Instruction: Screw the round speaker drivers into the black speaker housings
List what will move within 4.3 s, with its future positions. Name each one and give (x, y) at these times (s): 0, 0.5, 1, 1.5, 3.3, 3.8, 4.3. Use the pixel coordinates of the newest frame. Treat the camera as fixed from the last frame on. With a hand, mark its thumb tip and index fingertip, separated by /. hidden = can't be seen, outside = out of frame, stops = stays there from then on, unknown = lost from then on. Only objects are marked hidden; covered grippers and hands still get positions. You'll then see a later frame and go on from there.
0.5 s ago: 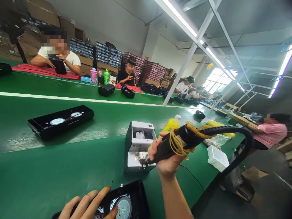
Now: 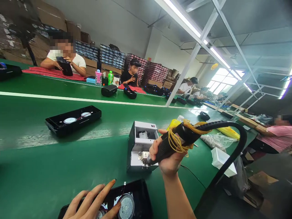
black electric screwdriver with yellow bands: (176, 141) (199, 159) (157, 206) (150, 206) (178, 139) (177, 142) (200, 169)
black speaker housing: hidden (111, 215) outside outside hidden hidden hidden
right hand: (189, 149)/(159, 132) (234, 173)/(182, 141) outside/(134, 189) outside/(129, 189) (194, 146)/(167, 131) (193, 150)/(164, 133) (254, 197)/(183, 144)

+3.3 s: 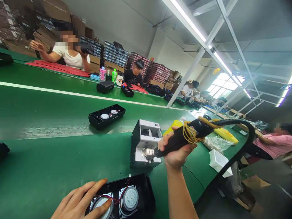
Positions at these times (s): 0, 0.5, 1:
black electric screwdriver with yellow bands: (183, 137) (182, 140) (207, 161)
right hand: (199, 144)/(173, 130) (198, 148)/(170, 131) (252, 181)/(193, 140)

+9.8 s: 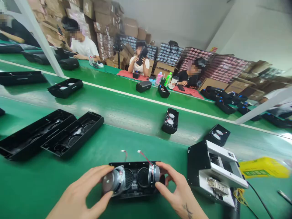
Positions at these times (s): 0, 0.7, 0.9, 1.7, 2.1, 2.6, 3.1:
round silver speaker driver: (155, 175) (146, 177) (146, 177) (145, 178) (145, 178) (145, 178) hidden
right hand: (159, 183)/(156, 166) (146, 186)/(144, 170) (145, 186)/(144, 170) (145, 186)/(143, 172) (146, 188)/(142, 173) (145, 187)/(142, 172) (252, 195)/(252, 191)

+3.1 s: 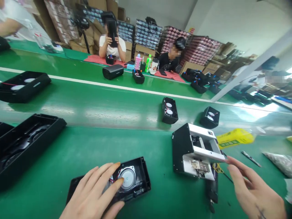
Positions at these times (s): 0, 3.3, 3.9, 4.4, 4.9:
black electric screwdriver with yellow bands: (213, 186) hidden (224, 174) (211, 169) (184, 169)

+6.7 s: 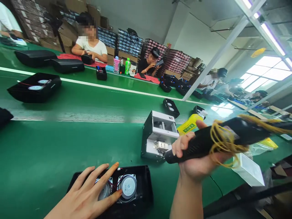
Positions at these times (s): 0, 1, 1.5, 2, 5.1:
black electric screwdriver with yellow bands: (212, 140) (139, 139) (132, 140) (130, 140) (211, 135)
black speaker housing: hidden (118, 192) (118, 192) (118, 191) (125, 191)
round silver speaker driver: hidden (108, 192) (108, 192) (108, 191) (115, 189)
round silver speaker driver: hidden (129, 188) (128, 188) (128, 187) (139, 185)
right hand: (243, 154)/(197, 122) (148, 152)/(127, 129) (139, 151)/(124, 132) (135, 153)/(120, 137) (231, 150)/(176, 123)

